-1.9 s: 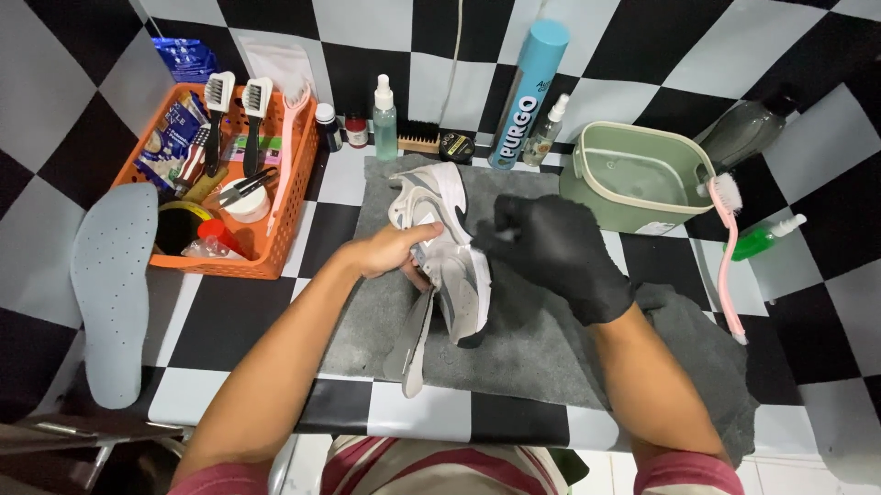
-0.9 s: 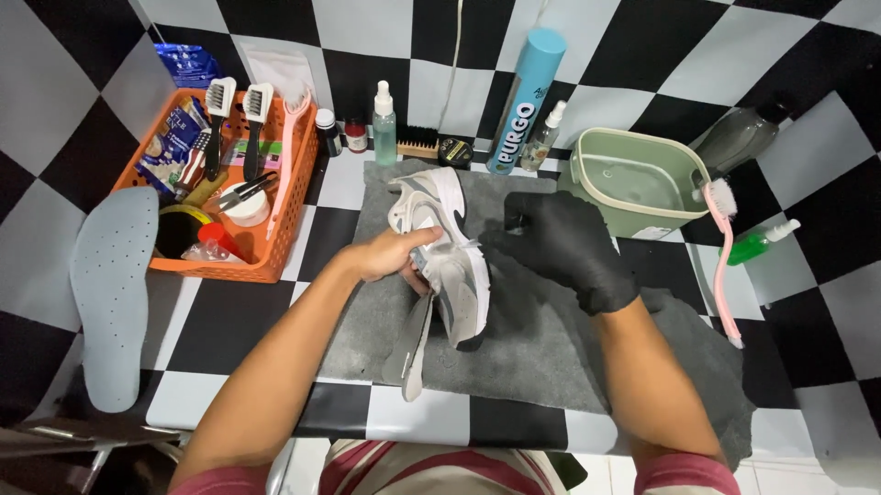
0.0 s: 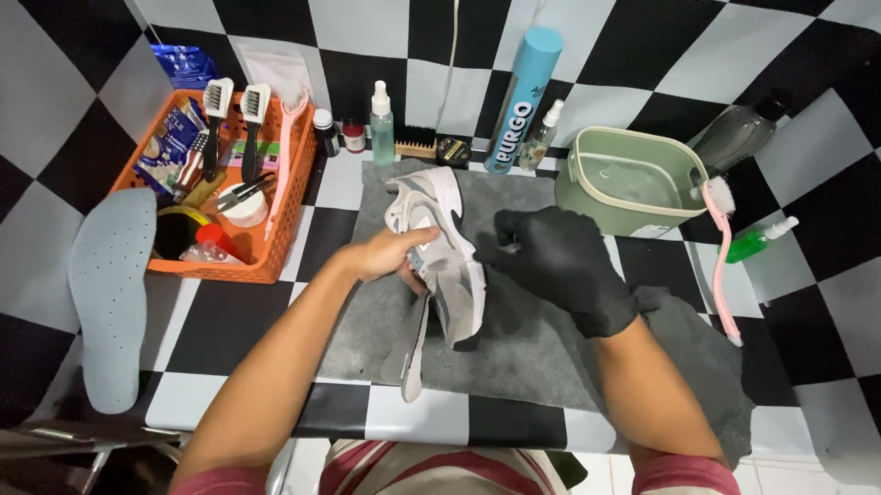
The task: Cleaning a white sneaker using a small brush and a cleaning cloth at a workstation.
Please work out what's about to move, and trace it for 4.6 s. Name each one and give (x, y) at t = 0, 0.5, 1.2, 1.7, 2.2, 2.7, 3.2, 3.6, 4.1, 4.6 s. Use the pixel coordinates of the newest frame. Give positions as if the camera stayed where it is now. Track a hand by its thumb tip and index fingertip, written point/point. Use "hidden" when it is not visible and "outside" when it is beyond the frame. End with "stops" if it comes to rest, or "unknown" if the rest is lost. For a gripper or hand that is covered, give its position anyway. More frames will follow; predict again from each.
small clear toothbrush: (504, 249) (521, 244) (501, 272) (524, 256) (506, 243) (604, 180) (620, 212) (646, 229) (622, 235) (622, 235)
dark gray cleaning cloth: (695, 360) (695, 360) (695, 360) (695, 360) (695, 360) (695, 360) (695, 360) (695, 360) (682, 329) (560, 304)
left hand: (445, 238)/(438, 248) (442, 237)/(433, 251) (445, 238)/(438, 251) (440, 238)/(432, 253) (445, 240)/(434, 257) (447, 238)/(438, 254) (445, 225)/(432, 229) (441, 221)/(438, 233) (440, 215)/(444, 247) (439, 221)/(438, 251)
right hand: (481, 251)/(506, 249) (502, 251)/(522, 247) (506, 272)/(510, 273) (510, 261)/(516, 267) (512, 247)/(526, 243) (603, 191)/(591, 178) (615, 221)/(610, 210) (626, 265)/(626, 252) (625, 313)/(686, 301) (522, 263)/(541, 191)

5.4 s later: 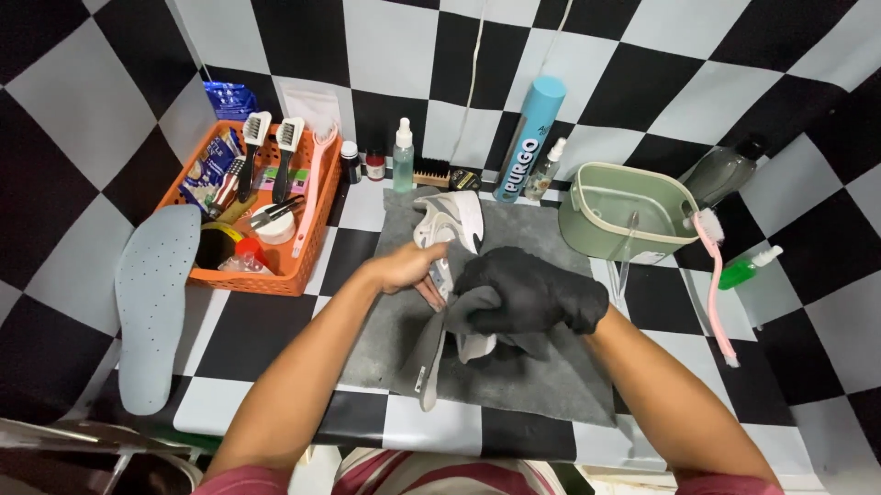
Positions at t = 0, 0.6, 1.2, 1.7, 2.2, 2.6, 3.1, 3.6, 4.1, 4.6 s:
white and gray sneaker: (449, 254) (449, 259) (461, 284) (449, 256) (469, 281) (452, 254) (454, 247) (465, 275) (461, 272) (485, 260)
dark gray cleaning cloth: (479, 311) (471, 312) (489, 258) (467, 317) (499, 249) (464, 305) (465, 284) (675, 302) (685, 368) (685, 368)
gray work mat: (496, 362) (496, 362) (496, 362) (496, 362) (496, 362) (496, 362) (496, 362) (496, 362) (496, 362) (451, 288)
left hand: (455, 249)/(446, 265) (460, 246)/(448, 256) (459, 246)/(442, 256) (459, 242)/(443, 251) (460, 243)/(449, 259) (462, 248)/(450, 264) (456, 247)/(450, 260) (460, 243)/(446, 249) (437, 222)/(430, 283) (410, 220)/(416, 220)
right hand: (465, 326)/(452, 306) (471, 324)/(471, 304) (481, 268)/(473, 245) (459, 323)/(470, 307) (497, 239)/(486, 226) (458, 315)/(452, 283) (471, 294)/(449, 266) (698, 287)/(670, 260) (541, 301)/(546, 250) (499, 277)/(497, 227)

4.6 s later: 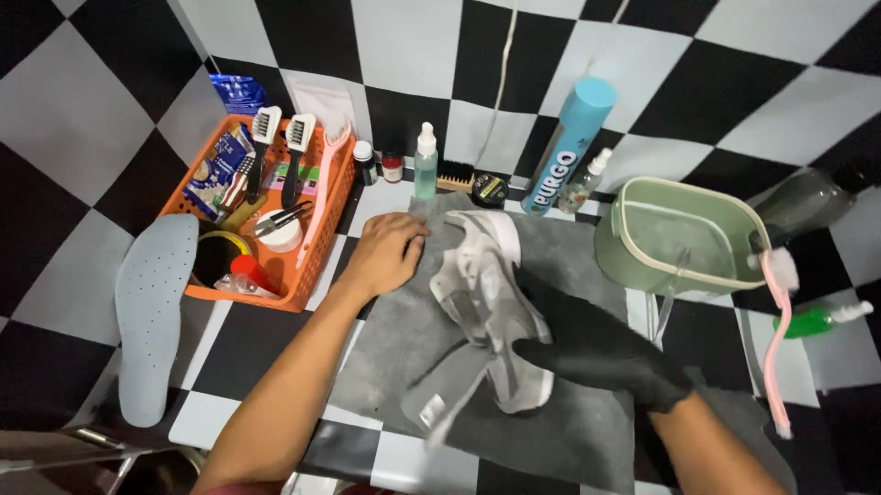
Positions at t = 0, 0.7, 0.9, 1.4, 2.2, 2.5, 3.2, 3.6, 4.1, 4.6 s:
white and gray sneaker: (493, 309) (525, 308) (530, 302) (527, 310) (551, 287) (538, 285) (517, 283) (519, 281) (514, 284) (511, 261)
pale green spray bottle: (425, 168) (406, 162) (393, 164) (401, 164) (401, 164) (401, 164) (398, 158) (401, 161) (421, 195) (404, 193)
gray work mat: (447, 344) (468, 326) (468, 326) (471, 323) (476, 306) (486, 338) (483, 350) stops
left hand: (420, 238)/(429, 236) (423, 172)/(401, 148) (414, 176)/(388, 149) (465, 252)/(451, 210) (438, 255)/(418, 210) (451, 262)/(445, 223) (422, 190)/(394, 168) (414, 173)/(391, 156) (448, 210)/(425, 177) (426, 214)/(401, 177)
right hand: (505, 337)/(513, 267) (561, 337)/(554, 277) (567, 336)/(557, 281) (559, 352)/(562, 291) (563, 351)/(595, 317) (561, 307)/(589, 273) (547, 300)/(567, 269) (548, 301)/(568, 268) (542, 304)/(562, 268) (533, 265)/(549, 232)

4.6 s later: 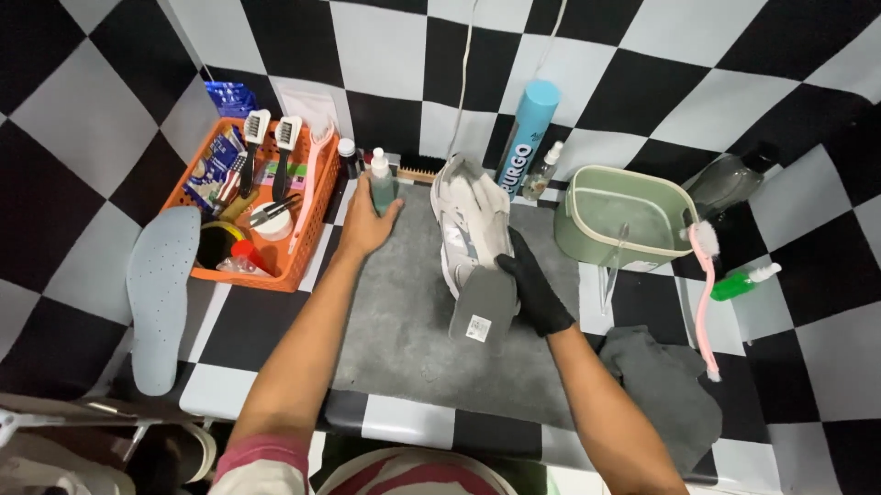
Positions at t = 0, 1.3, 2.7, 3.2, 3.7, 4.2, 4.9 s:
white and gray sneaker: (475, 239) (417, 247) (403, 304) (406, 290) (407, 299) (406, 249) (431, 216)
dark gray cleaning cloth: (665, 392) (665, 392) (488, 222) (503, 233) (515, 236) (480, 259) (526, 217)
left hand: (401, 202)/(378, 171) (461, 266)/(474, 237) (475, 323)/(474, 299) (462, 307)/(473, 289) (475, 334)/(475, 321) (461, 260)/(456, 264) (505, 240)/(486, 204)
right hand: (492, 240)/(508, 215) (488, 271)/(501, 197) (497, 217)/(519, 189) (491, 227)/(511, 201) (500, 227)/(506, 210) (487, 227)/(478, 204) (518, 208)/(525, 167)

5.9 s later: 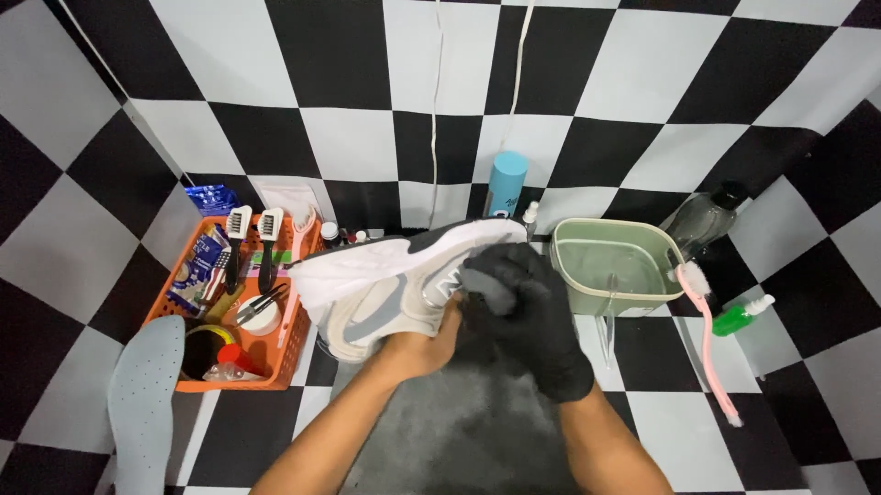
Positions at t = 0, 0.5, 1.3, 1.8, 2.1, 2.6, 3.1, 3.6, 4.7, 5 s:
white and gray sneaker: (399, 286) (416, 296) (417, 312) (416, 364) (411, 373) (385, 386) (373, 398) (371, 406) (375, 409) (377, 402)
dark gray cleaning cloth: (487, 292) (523, 279) (519, 282) (503, 372) (508, 370) (508, 362) (483, 382) (466, 399) stops
left hand: (463, 284)/(467, 287) (442, 321)/(451, 314) (455, 349)/(463, 339) (476, 394)/(479, 380) (460, 394)/(472, 384) (458, 414)/(444, 375) (448, 411)/(443, 386) (441, 414)/(437, 386) (440, 413)/(446, 418) (437, 415)/(441, 427)
right hand: (468, 293)/(479, 257) (492, 279)/(497, 260) (498, 273)/(511, 255) (498, 369)/(492, 337) (502, 368)/(496, 342) (475, 364)/(487, 332) (460, 380)/(468, 349) (452, 392)/(459, 363) (450, 395)/(464, 367) (450, 408)/(463, 368)

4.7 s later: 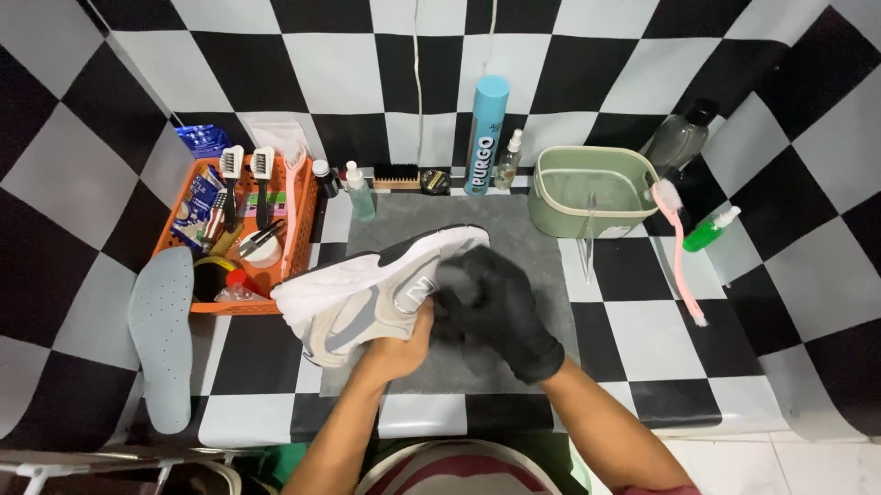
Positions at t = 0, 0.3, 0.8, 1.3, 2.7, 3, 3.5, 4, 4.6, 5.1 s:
white and gray sneaker: (377, 292) (378, 293) (382, 300) (369, 298) (371, 298) (382, 304) (381, 305) (384, 305) (387, 284) (439, 291)
dark gray cleaning cloth: (458, 286) (457, 293) (479, 282) (551, 334) (472, 271) (466, 279) (467, 277) (460, 286) (610, 296) (584, 317)
left hand: (434, 292)/(440, 299) (432, 301)/(436, 314) (437, 305)/(440, 310) (422, 296)/(432, 284) (436, 306)/(433, 293) (444, 310)/(431, 287) (443, 310)/(434, 299) (449, 323)/(439, 307) (437, 296)/(447, 259) (486, 305)/(493, 270)
right hand: (443, 283)/(454, 261) (443, 296)/(454, 266) (458, 272)/(469, 250) (549, 292)/(563, 242) (453, 269)/(462, 272) (450, 283)/(454, 271) (455, 272)/(458, 265) (451, 269)/(457, 259) (724, 281)/(749, 255) (631, 285)/(637, 280)

